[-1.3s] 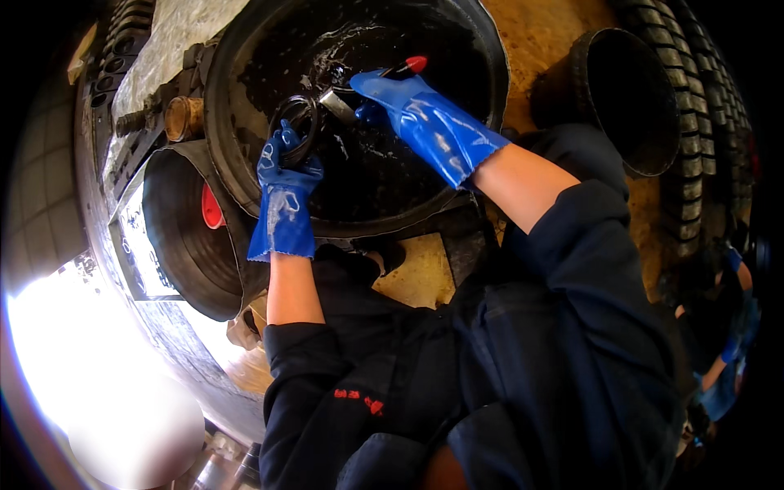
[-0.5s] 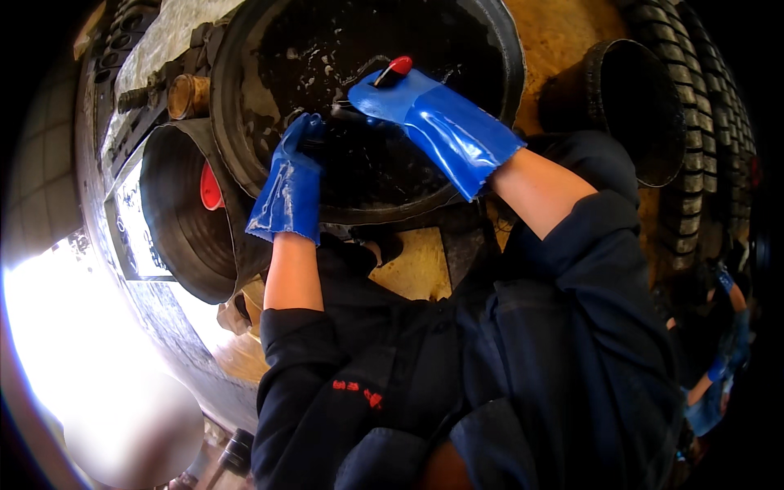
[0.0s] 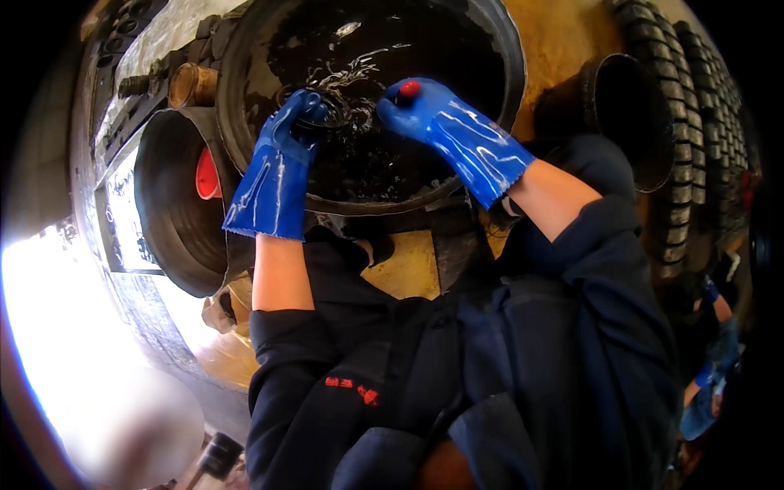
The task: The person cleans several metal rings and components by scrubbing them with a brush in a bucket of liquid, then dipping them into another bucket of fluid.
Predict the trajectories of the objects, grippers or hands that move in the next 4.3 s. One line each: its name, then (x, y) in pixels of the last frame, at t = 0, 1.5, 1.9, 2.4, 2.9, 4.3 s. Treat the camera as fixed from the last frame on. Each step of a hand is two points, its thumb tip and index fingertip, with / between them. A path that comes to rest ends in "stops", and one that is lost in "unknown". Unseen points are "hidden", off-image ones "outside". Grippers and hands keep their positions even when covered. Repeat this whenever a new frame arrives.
red-tipped cleaning brush: (397, 99) (447, 132) (451, 125) (444, 129) (454, 127) (432, 136)
bunch of dark metal rings: (318, 110) (359, 184) (352, 177) (347, 166) (353, 170) (319, 160)
left hand: (279, 109)/(286, 98) (379, 195)/(377, 179) (371, 182)/(375, 172) (353, 168)/(360, 156) (362, 178)/(378, 161) (330, 152)/(339, 143)
right hand: (367, 109)/(375, 112) (432, 132)/(439, 130) (435, 130)/(442, 128) (429, 132)/(436, 127) (439, 133)/(444, 130) (428, 141)/(434, 134)

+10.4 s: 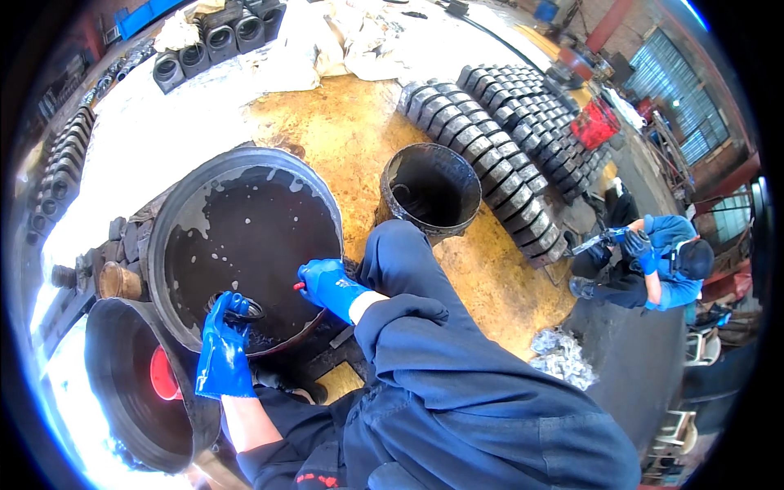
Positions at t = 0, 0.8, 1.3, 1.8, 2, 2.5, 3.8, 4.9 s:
red-tipped cleaning brush: (301, 285) (297, 288) (307, 279) (304, 282) (304, 282) (301, 283) (330, 260) (303, 277)
bunch of dark metal rings: (236, 307) (237, 315) (218, 294) (229, 308) (226, 302) (154, 342) hidden hidden
left hand: (219, 298)/(226, 297) (226, 298)/(227, 301) (229, 298)/(227, 289) (228, 303)/(230, 297) (220, 296)/(223, 289) (139, 341)/(142, 326) (116, 481)/(108, 474) (132, 332)/(133, 317)
right hand: (300, 288)/(300, 282) (302, 291)/(303, 282) (305, 281)/(309, 275) (303, 286)/(307, 277) (303, 285)/(307, 276) (300, 283)/(303, 278) (327, 268)/(329, 265) (299, 280)/(304, 275)

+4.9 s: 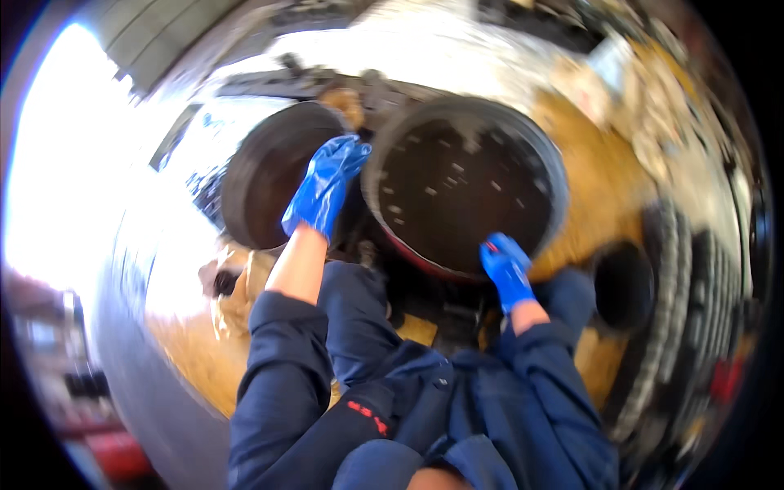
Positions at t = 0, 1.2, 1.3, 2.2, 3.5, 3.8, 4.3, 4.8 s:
red-tipped cleaning brush: (492, 247) (472, 244) (471, 245) (476, 270) stops
bunch of large and small metal rings: hidden hidden hidden hidden hidden hidden (615, 297) (605, 188)
left hand: (349, 146)/(357, 140) (444, 252)/(444, 246) (443, 251)/(443, 245) (438, 256)/(439, 250) (432, 264)/(428, 256) (441, 265)/(437, 257) (447, 257)/(445, 249) (465, 222)/(467, 220)
right hand: (486, 246)/(492, 247) (474, 250)/(477, 242) (472, 249)/(477, 243) (582, 212)/(576, 208) (569, 303)/(566, 300) (577, 310)/(578, 313) (619, 297)/(621, 295) (610, 184)/(608, 183)

